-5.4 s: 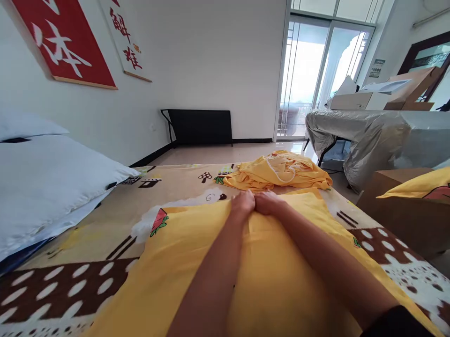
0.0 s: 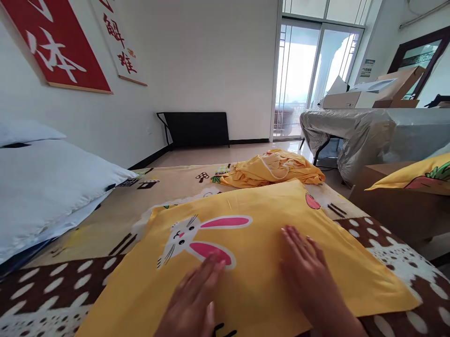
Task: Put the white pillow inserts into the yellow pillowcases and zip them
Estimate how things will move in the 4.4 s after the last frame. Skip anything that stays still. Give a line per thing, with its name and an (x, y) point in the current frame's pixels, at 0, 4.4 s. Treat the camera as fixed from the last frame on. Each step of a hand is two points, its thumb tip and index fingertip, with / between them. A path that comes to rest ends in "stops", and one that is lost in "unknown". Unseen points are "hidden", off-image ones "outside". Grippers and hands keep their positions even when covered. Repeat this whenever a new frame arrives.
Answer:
yellow pillow with rabbit print: (250, 257) (246, 237)
right hand: (292, 260)/(287, 234) (252, 196)/(250, 199)

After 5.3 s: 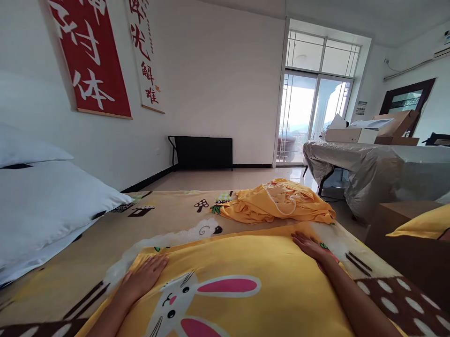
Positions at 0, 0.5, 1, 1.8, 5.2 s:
right hand: (295, 240)/(292, 235) (303, 239)/(302, 232) (306, 233)/(306, 227) (261, 287)/(248, 260) (278, 238)/(273, 239)

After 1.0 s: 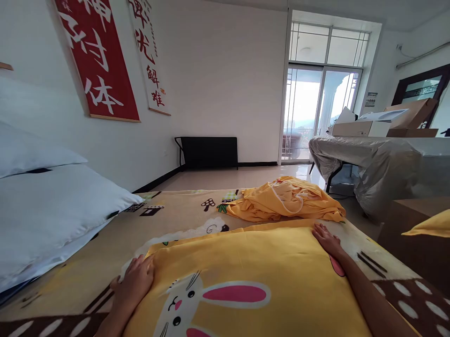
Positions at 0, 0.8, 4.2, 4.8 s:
yellow pillow with rabbit print: (250, 298) (250, 298) (253, 296) (253, 308)
right hand: (314, 231)/(313, 225) (267, 288)/(254, 259) (284, 236)/(279, 238) (293, 236)/(292, 226)

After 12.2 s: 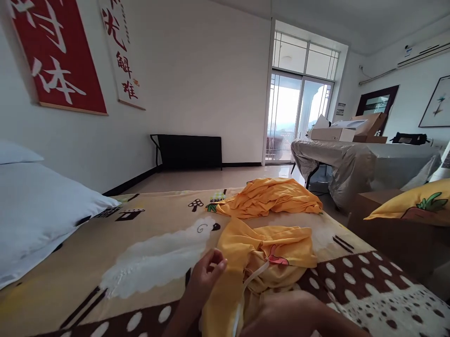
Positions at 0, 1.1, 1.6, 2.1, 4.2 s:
empty yellow zippered pillowcase: hidden (239, 267) (230, 272) (219, 276) (235, 293)
left hand: (225, 260)/(221, 267) (176, 257)/(181, 251) (175, 264)/(183, 252) (146, 270)/(155, 252) (192, 294)/(179, 301)

